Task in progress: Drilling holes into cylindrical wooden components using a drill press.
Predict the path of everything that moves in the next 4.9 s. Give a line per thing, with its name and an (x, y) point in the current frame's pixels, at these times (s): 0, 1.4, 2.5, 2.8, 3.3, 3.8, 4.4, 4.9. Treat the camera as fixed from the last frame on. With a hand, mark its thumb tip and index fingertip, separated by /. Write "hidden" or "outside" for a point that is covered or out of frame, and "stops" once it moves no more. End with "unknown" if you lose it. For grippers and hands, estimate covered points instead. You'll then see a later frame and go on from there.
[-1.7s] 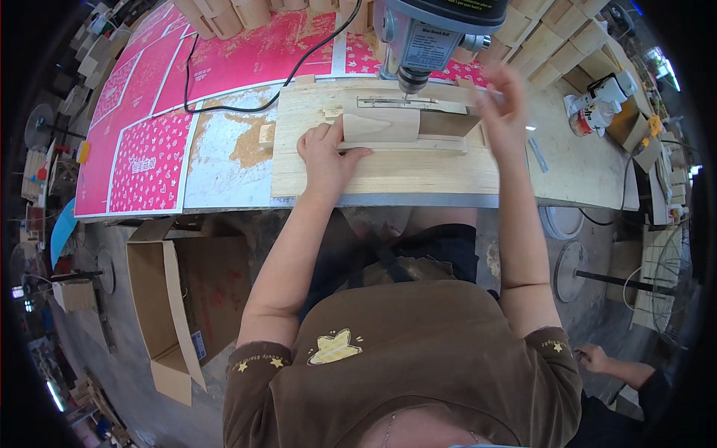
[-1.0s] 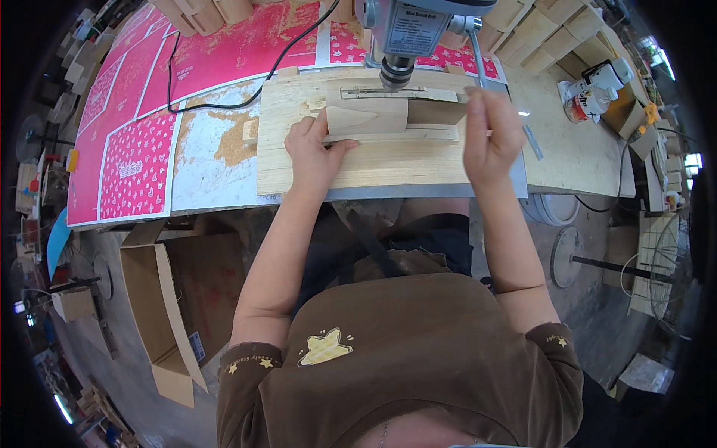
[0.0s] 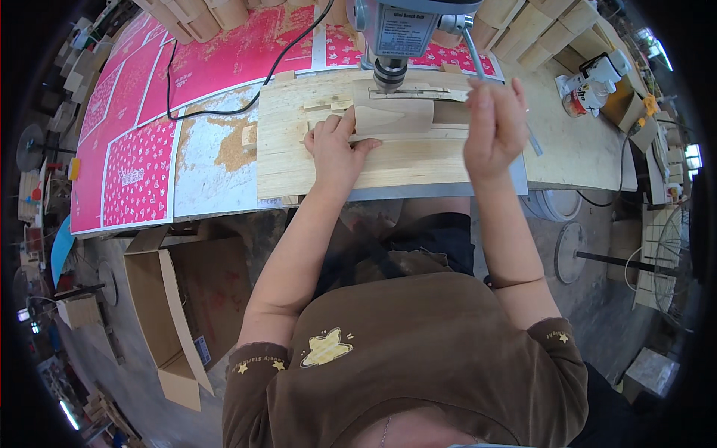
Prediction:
grooved wooden cylinder: (393, 112) (290, 152) (366, 112) (365, 112) (363, 114) (386, 110) (395, 110) (397, 107)
wooden drilling jig with metal guide: (450, 114) (415, 136) (424, 112) (426, 112) (424, 114) (447, 112) (443, 112) (454, 111)
drill press feed lever with red knob: (474, 55) hidden (456, 42) hidden hidden hidden (468, 57) hidden
left hand: (377, 145)/(356, 108) (267, 146)/(270, 155) (356, 148)/(328, 110) (355, 147)/(328, 109) (355, 147)/(327, 110) (371, 145)/(346, 106) (381, 144)/(356, 105) (379, 140)/(362, 109)
right hand: (471, 90)/(465, 92) (453, 131)/(455, 112) (430, 101)/(443, 59) outside (463, 93)/(458, 93) outside (456, 95)/(453, 93) outside

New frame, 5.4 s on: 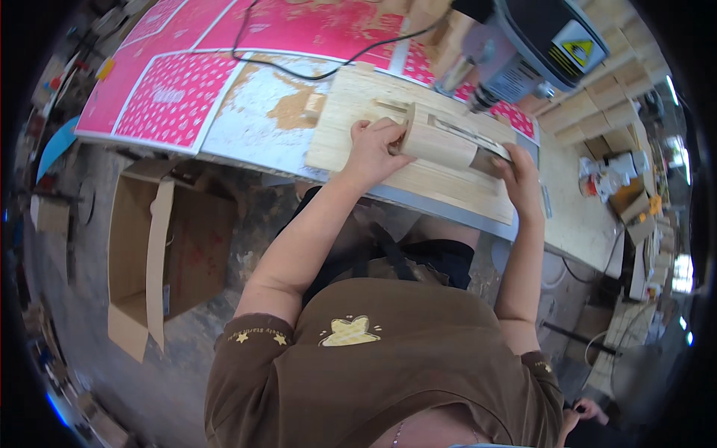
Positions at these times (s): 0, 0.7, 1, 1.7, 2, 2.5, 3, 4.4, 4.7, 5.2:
grooved wooden cylinder: (439, 139) (134, 228) (156, 208) hidden hidden hidden hidden hidden hidden hidden
grooved wooden cylinder: hidden hidden hidden outside outside (325, 31) (391, 153) (429, 128) stops
wooden drilling jig with metal guide: (485, 160) (472, 172) (460, 173) (450, 180) (443, 182) (454, 160) (457, 172) (474, 146) stops
drill press feed lever with red knob: hidden hidden hidden hidden hidden (504, 48) hidden hidden hidden (530, 118)
left hand: (409, 160)/(405, 134) (132, 236)/(138, 246) (150, 229)/(151, 235) outside (422, 16)/outside (303, 13)/(312, 7) (392, 137)/(375, 124) (400, 155)/(396, 116) stops
right hand: (498, 161)/(503, 146) (506, 177)/(509, 164) (498, 185)/(505, 173) (489, 194)/(499, 183) (479, 196)/(491, 181) (469, 182)/(481, 170) (487, 180)/(495, 163) (489, 141)/(499, 123) (606, 44)/(592, 41) (518, 142)/(517, 138)

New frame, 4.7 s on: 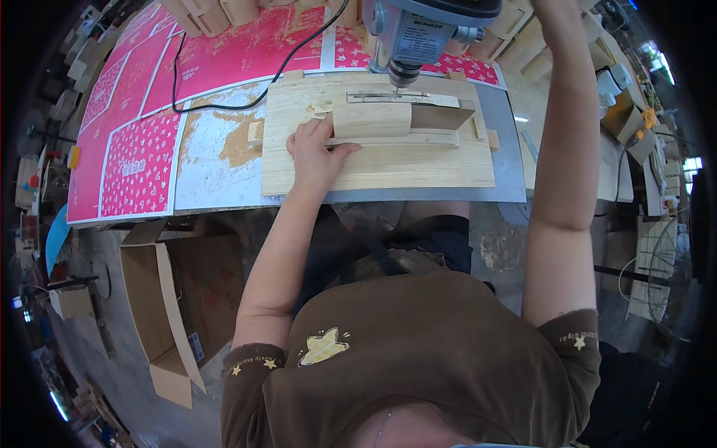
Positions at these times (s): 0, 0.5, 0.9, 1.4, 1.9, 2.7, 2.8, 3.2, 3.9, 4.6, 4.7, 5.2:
grooved wooden cylinder: (372, 115) (372, 116) (374, 115) (387, 116) (400, 116) (306, 139) (315, 153) (388, 134) (371, 116) (369, 115) (370, 115) (402, 114)
wooden drilling jig with metal guide: (431, 119) (430, 118) (433, 119) (444, 119) (456, 120) (422, 130) (416, 144) (436, 139) (429, 120) (428, 119) (429, 119) (457, 120)
drill press feed lever with red knob: hidden (477, 67) (503, 30) (488, 55) (518, 46) hidden hidden hidden hidden (473, 68) (478, 66) (505, 32)
right hand: outside (465, 100)/(463, 96) (532, 8)/(522, 15) (505, 75)/(499, 82) (516, 29)/(514, 33) (451, 128)/(460, 111) (447, 137)/(454, 120) (446, 138)/(453, 118) (494, 50)/(499, 30) (455, 103)/(457, 106) (470, 99)/(472, 102) (529, 21)/(523, 31)

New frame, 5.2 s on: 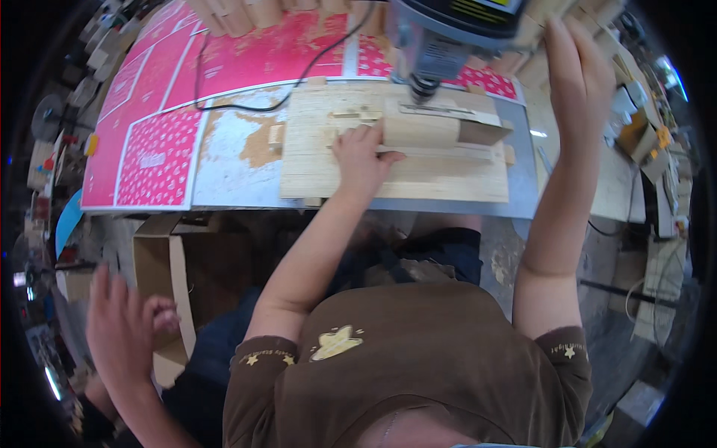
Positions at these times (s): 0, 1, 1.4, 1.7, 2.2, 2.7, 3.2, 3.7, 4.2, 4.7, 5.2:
grooved wooden cylinder: (421, 125) (419, 125) (356, 152) (329, 160) (412, 140) (389, 121) (387, 121) (402, 122) (417, 122) stops
wooden drilling jig with metal guide: (475, 133) (471, 132) (439, 149) (433, 157) (460, 145) (437, 125) (445, 129) (458, 130) (472, 131) (460, 130) (474, 130)
drill press feed lever with red knob: (524, 49) (512, 13) (512, 13) (512, 13) (512, 13) (512, 13) (515, 19) (493, 83) (513, 18) (493, 82) (521, 5)
left hand: (402, 158)/(384, 124) (399, 149)/(390, 130) (341, 178)/(327, 165) (304, 147)/(302, 165) (378, 136)/(368, 133) (374, 155)/(354, 117) (371, 154)/(357, 131) unknown
right hand: (547, 39)/(541, 49) (496, 51)/(503, 26) (470, 147)/(477, 132) (467, 152)/(474, 139) (466, 145)/(470, 126) (441, 130)/(439, 100) outside (472, 118)/(475, 115) outside (477, 117)/(478, 113) outside

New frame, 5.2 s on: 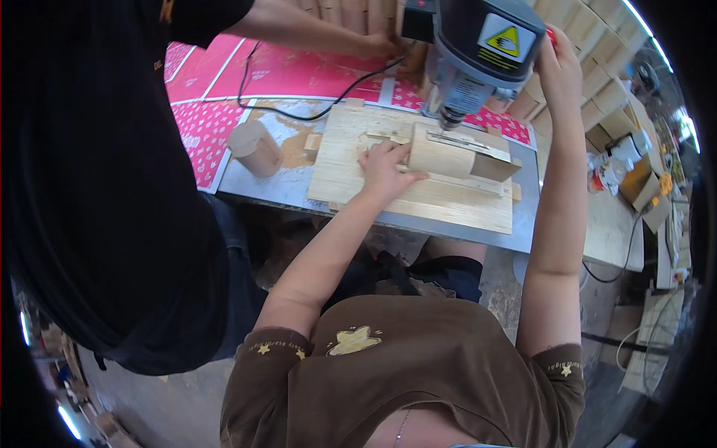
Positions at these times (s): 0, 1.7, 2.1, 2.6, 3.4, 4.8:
grooved wooden cylinder: (441, 153) (209, 117) (222, 135) stops
grooved wooden cylinder: (255, 149) (255, 149) (254, 148) (275, 162) (373, 188) (425, 149)
wooden drilling jig with metal guide: (487, 167) (453, 181) (453, 180) (455, 180) (451, 194) (469, 162)
left hand: (422, 179)/(411, 149) (217, 109)/(197, 108) (271, 141)/(225, 141) (271, 157)/(248, 148) (390, 180)/(391, 156) (412, 187)/(390, 145)
right hand: (540, 36)/(538, 32) (490, 186)/(493, 175) (490, 185)/(494, 172) (488, 186)/(490, 171) (485, 191)/(483, 177) (476, 162)/(483, 143)

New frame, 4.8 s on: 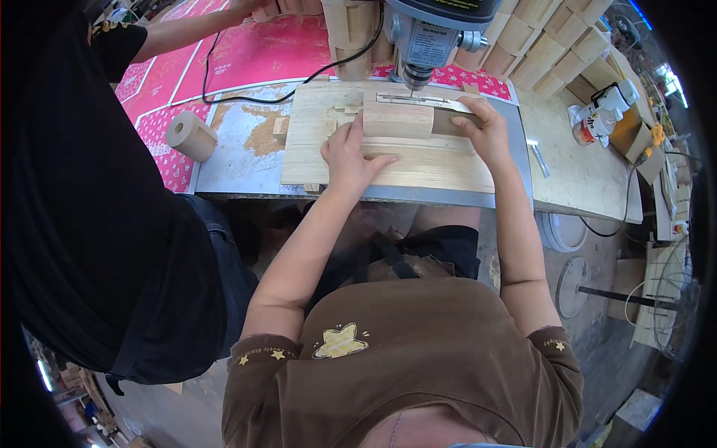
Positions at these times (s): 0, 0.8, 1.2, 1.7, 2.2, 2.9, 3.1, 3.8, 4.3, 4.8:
grooved wooden cylinder: (398, 115) (389, 117) (387, 117) (412, 118) (412, 121) (368, 135) (336, 143) (408, 118) (386, 116) (385, 117)
wooden drilling jig with metal guide: (447, 123) (443, 124) (441, 125) (466, 127) (464, 127) (440, 137) (432, 147) (455, 125) (441, 124) (440, 124)
drill press feed lever with red knob: hidden (501, 30) (479, 74) (497, 24) (486, 67) (491, 15) (491, 15) (491, 15) (491, 15) (478, 75)
left hand: (390, 156)/(360, 116) (372, 148)/(355, 113) (371, 149)/(353, 113) (395, 148)/(378, 114) (395, 149)/(378, 114) (355, 154)/(345, 137) (323, 147)/(316, 152) (398, 160)/(377, 123) (373, 149)/(358, 117) (372, 150)/(358, 118)
right hand: (455, 122)/(459, 102) (520, 1)/(512, 3) (465, 106)/(465, 106) outside (490, 79)/(490, 79) (467, 137)/(474, 123) (465, 146)/(470, 131) (464, 130)/(466, 105) outside (469, 103)/(470, 102)

